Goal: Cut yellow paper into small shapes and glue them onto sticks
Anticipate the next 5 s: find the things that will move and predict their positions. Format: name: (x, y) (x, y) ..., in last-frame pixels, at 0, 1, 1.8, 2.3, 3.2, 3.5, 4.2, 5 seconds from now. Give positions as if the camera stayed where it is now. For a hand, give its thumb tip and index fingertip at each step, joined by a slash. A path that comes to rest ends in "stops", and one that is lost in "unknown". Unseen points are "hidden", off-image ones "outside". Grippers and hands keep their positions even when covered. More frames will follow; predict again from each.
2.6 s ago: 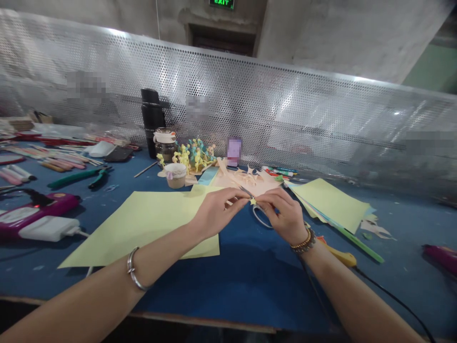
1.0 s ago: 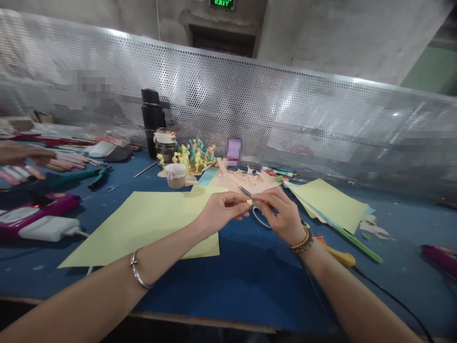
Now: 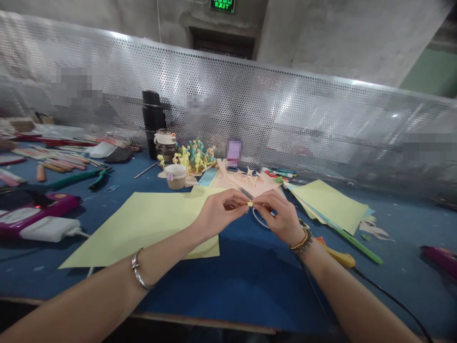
tiny yellow paper star: (250, 204) (251, 205) (250, 204) (248, 210) (246, 220) hidden hidden hidden
large yellow paper sheet: (153, 226) (153, 226) (153, 226) (153, 226) (159, 228) (165, 225) (156, 226) (145, 233)
small yellow paper square: (206, 193) (206, 193) (206, 193) (206, 193) (206, 193) (206, 193) (206, 193) (217, 206)
left hand: (249, 208)/(249, 202) (249, 209)/(250, 204) (248, 216)/(246, 203) (207, 200)/(207, 191) (189, 207)/(191, 193) (192, 208)/(193, 191) (180, 187)/(182, 185) (223, 207)/(224, 186)
right hand: (256, 206)/(252, 205) (256, 206)/(253, 205) (251, 206)/(247, 200) (257, 207)/(248, 201) (249, 216)/(244, 212) (247, 219)/(243, 214) (247, 219)/(243, 217) (249, 217)/(243, 213)

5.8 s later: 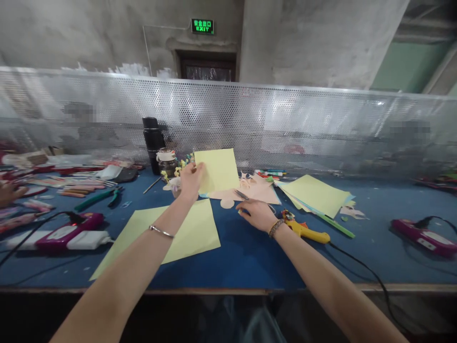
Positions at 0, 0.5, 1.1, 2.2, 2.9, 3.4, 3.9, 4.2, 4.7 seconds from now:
small yellow paper square: (216, 171) (212, 186) (211, 189) (216, 177) (200, 169) (220, 177) (230, 181) (229, 185) (197, 170)
left hand: (204, 164)/(204, 164) (208, 183)/(208, 182) (207, 187)/(206, 185) (216, 187)/(214, 186) (202, 181)/(199, 187) (213, 184)/(215, 186) (224, 189)/(223, 187) (220, 186)/(219, 184) (196, 180)/(192, 182)
right hand: (241, 212)/(237, 210) (241, 213)/(237, 210) (241, 210)/(238, 210) (250, 189)/(249, 188) (254, 201)/(253, 193) (247, 198)/(243, 184) (243, 198)/(241, 194) (248, 197)/(246, 198) (257, 201)/(253, 196)

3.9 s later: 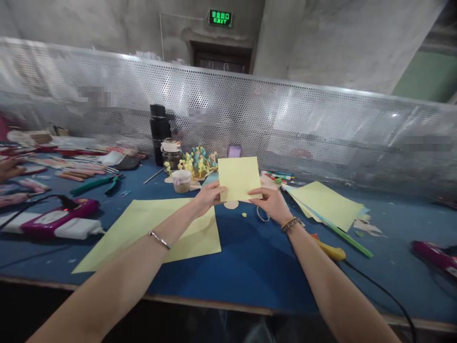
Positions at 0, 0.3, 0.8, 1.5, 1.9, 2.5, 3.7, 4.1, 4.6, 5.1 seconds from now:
small yellow paper square: (239, 179) (238, 184) (206, 163) (220, 169) (236, 180) (247, 172) (238, 178) (236, 173) (241, 170) (241, 169)
left hand: (230, 188)/(229, 185) (226, 183)/(225, 182) (201, 174)/(196, 176) (210, 175)/(207, 174) (223, 183)/(222, 178) (236, 191)/(234, 174) (241, 190)/(234, 179) (241, 189)/(238, 187) (241, 189)/(239, 189) (237, 185)/(235, 189)
right hand: (250, 200)/(248, 195) (255, 199)/(253, 200) (263, 203)/(260, 198) (261, 191)/(258, 180) (254, 196)/(257, 172) (256, 192)/(254, 185) (248, 189)/(254, 190) (243, 192)/(250, 180) (244, 190)/(244, 192) (247, 187)/(246, 189)

